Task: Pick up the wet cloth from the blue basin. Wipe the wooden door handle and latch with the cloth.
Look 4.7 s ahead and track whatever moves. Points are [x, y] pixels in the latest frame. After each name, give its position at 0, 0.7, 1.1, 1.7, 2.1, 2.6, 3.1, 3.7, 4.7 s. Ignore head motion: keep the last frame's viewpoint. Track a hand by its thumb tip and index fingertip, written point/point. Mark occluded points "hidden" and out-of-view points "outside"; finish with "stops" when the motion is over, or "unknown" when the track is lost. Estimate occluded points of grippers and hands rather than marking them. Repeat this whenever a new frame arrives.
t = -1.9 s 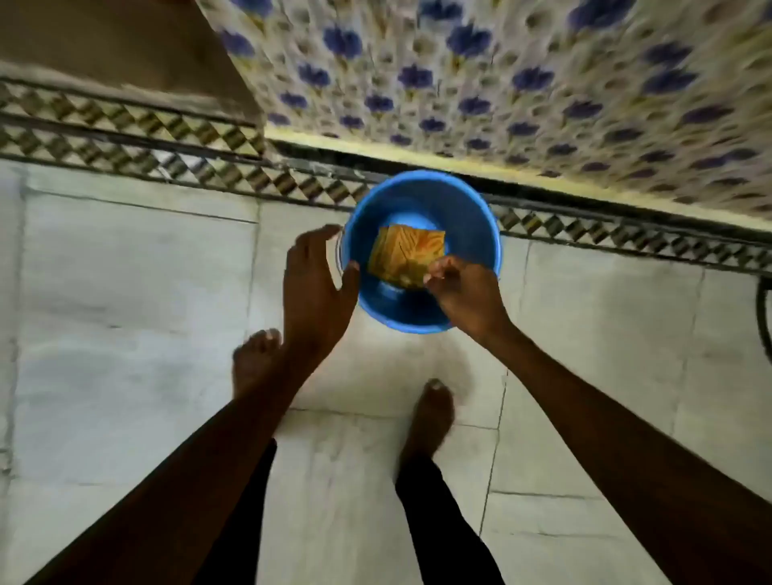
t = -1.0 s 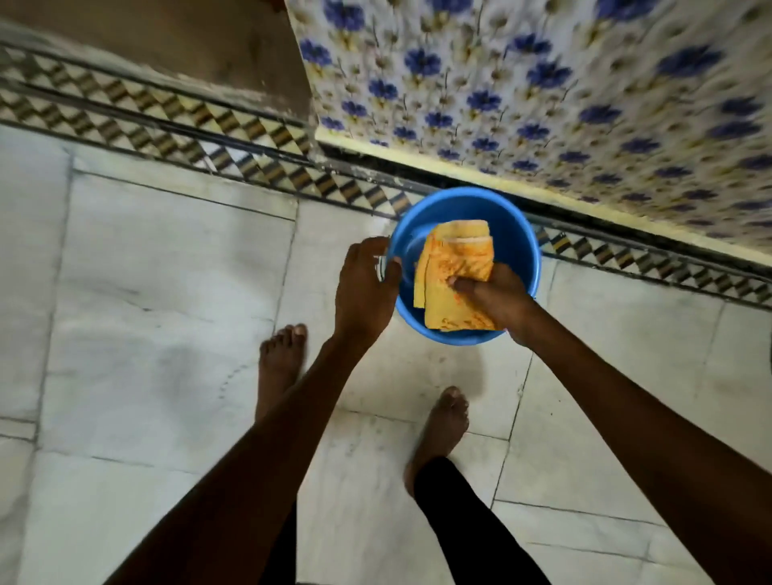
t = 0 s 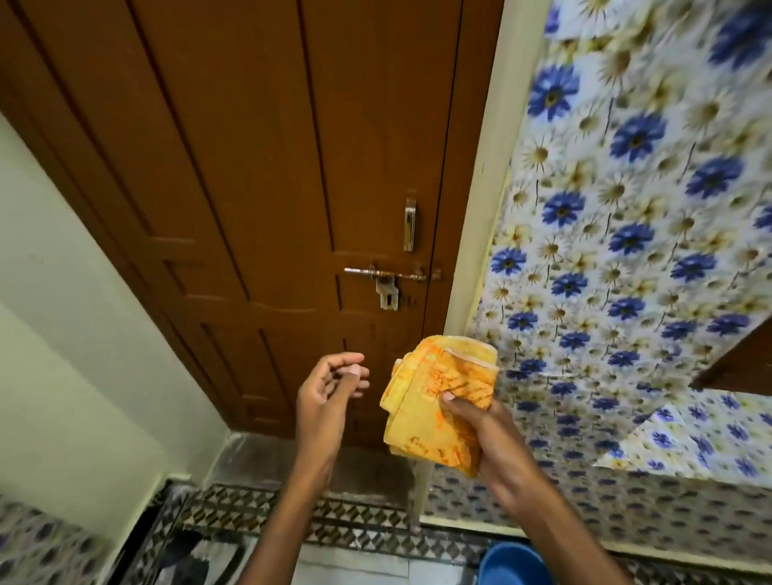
yellow-orange cloth: [439, 400] [431, 234] [399, 233] [405, 238] [410, 238] [417, 249] [413, 244] [413, 252] [421, 242]
left hand: [354, 370]/[361, 361] [357, 221]/[350, 202] [363, 184]/[365, 150] stops
right hand: [444, 395]/[443, 376] [422, 230]/[450, 221] [399, 267]/[409, 227] [404, 258]/[417, 233] [421, 229]/[418, 220] [413, 230]/[421, 225] [420, 228]/[421, 213] [412, 248]/[422, 232] [429, 234]/[428, 224]

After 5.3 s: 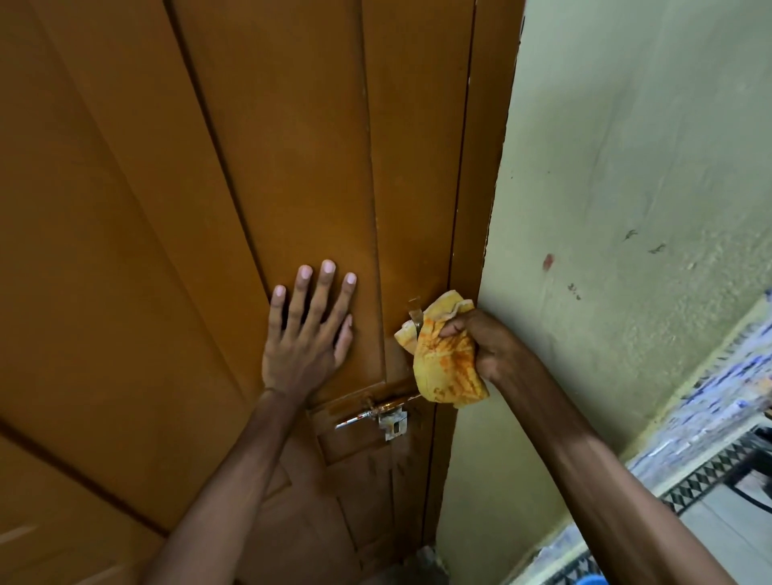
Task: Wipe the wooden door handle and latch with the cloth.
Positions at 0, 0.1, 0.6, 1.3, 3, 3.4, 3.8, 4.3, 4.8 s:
yellow-orange cloth: [444, 351] [442, 352] [445, 352] [417, 380] [417, 398] [408, 399] [405, 404] [401, 410] [395, 411]
right hand: [444, 343]/[435, 329] [443, 341]/[435, 327] [443, 338]/[444, 313] [413, 372]/[429, 351] [408, 418]/[407, 395] [419, 419]/[412, 393] unknown

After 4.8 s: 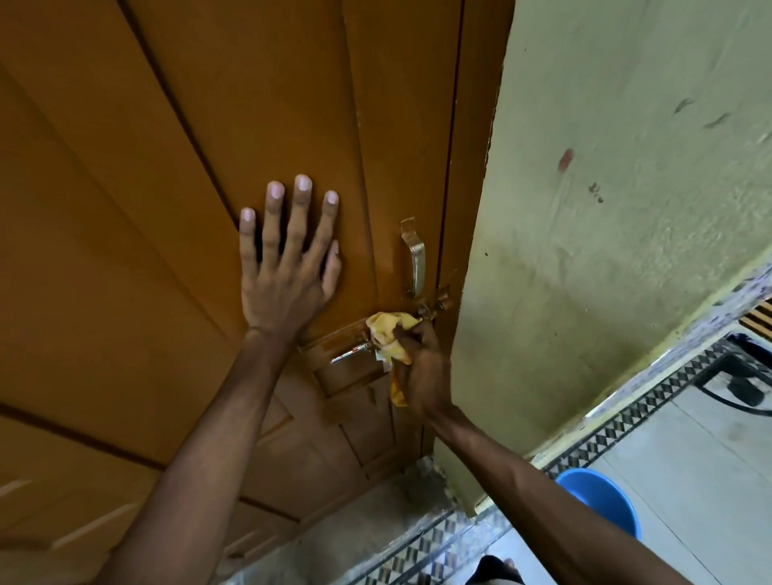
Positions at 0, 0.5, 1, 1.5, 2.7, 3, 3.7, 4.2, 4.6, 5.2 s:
yellow-orange cloth: [392, 341] [416, 401] [373, 376] [372, 381] [369, 375] [414, 349] [372, 354] [362, 349] [358, 353] [358, 363]
left hand: [330, 240]/[320, 193] [328, 239]/[318, 193] [328, 242]/[321, 194] [329, 241]/[322, 194] [330, 241]/[323, 194] [326, 241]/[319, 193] [301, 254]/[319, 203] [306, 256]/[323, 207] [309, 255]/[327, 206] [277, 262]/[288, 213]
right hand: [392, 345]/[395, 324] [430, 380]/[432, 374] [389, 346]/[386, 351] [388, 359]/[377, 361] [384, 357]/[380, 348] [421, 341]/[418, 335] [364, 386]/[348, 345] [347, 372]/[338, 352] [332, 370]/[329, 355] [368, 377]/[355, 349]

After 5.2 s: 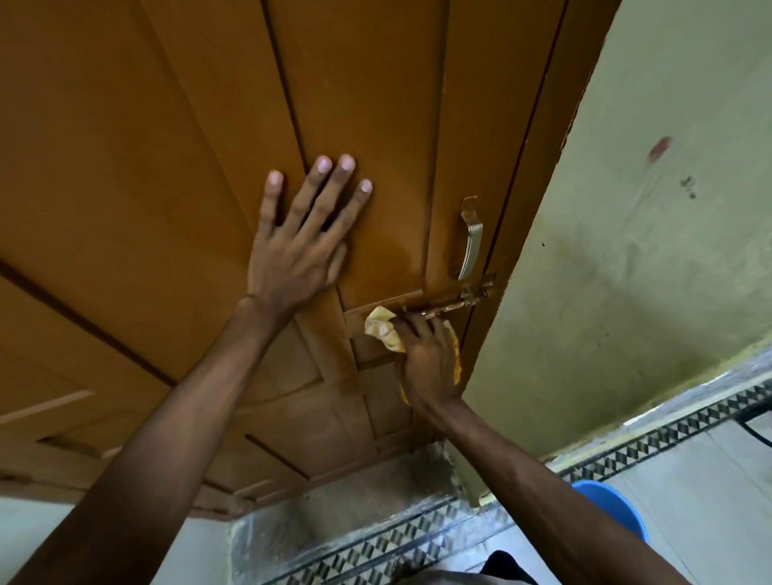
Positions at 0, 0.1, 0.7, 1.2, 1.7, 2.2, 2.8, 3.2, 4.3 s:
yellow-orange cloth: [396, 335] [374, 340] [391, 339] [396, 345] [401, 364] [414, 369] [434, 358] [421, 367] [391, 361]
right hand: [403, 351]/[395, 322] [389, 349]/[377, 327] [404, 335]/[395, 313] [402, 331]/[396, 319] [409, 342]/[397, 326] [404, 344]/[405, 341] [445, 318]/[437, 297] [417, 334]/[409, 318] [383, 342]/[373, 334]

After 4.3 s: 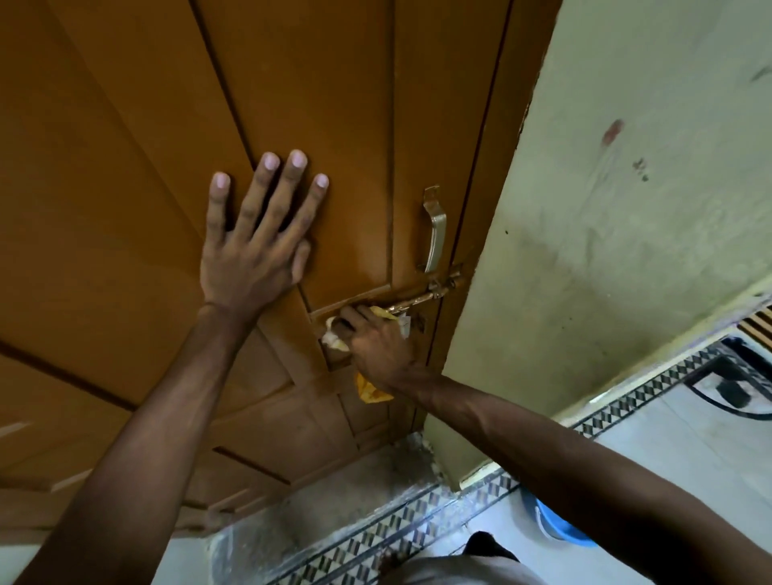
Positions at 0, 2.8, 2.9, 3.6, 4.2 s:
yellow-orange cloth: [362, 359] [364, 357] [365, 352] [394, 364] [464, 366]
left hand: [302, 226]/[314, 176] [307, 228]/[315, 170] [308, 230]/[316, 176] [303, 228]/[315, 176] [348, 341]/[344, 327]
right hand: [352, 341]/[341, 333] [392, 346]/[386, 342] [397, 331]/[393, 327] [417, 342]/[416, 342] [468, 350]/[467, 351]

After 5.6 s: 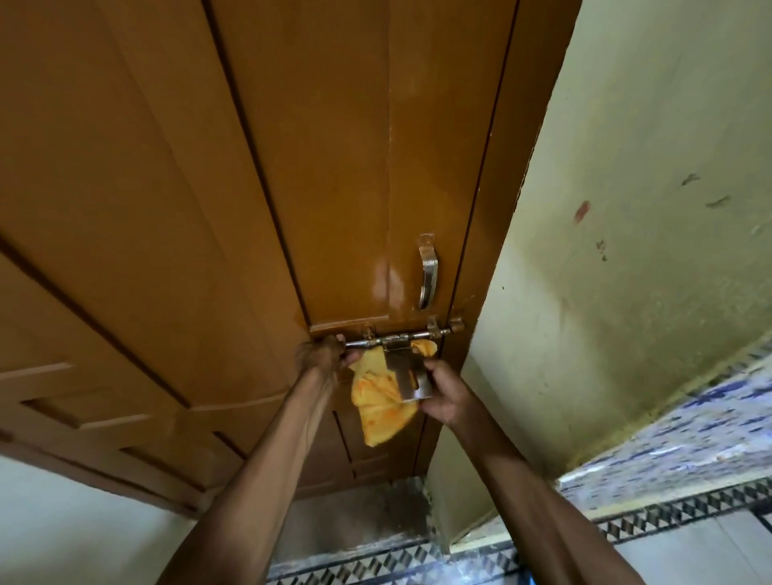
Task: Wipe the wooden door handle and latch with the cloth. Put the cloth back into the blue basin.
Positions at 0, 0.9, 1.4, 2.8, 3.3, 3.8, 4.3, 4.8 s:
yellow-orange cloth: [384, 393] [390, 396] [408, 402] [456, 490] [452, 495] outside outside outside
left hand: [342, 347]/[345, 340] [342, 347]/[343, 340] [347, 349]/[343, 340] [346, 353]/[343, 344] [334, 356]/[321, 356] [512, 581]/[511, 578] outside outside
right hand: [414, 362]/[397, 364] [431, 353]/[404, 355] [411, 364]/[405, 368] [435, 454]/[442, 455] [462, 445]/[453, 449] outside outside outside

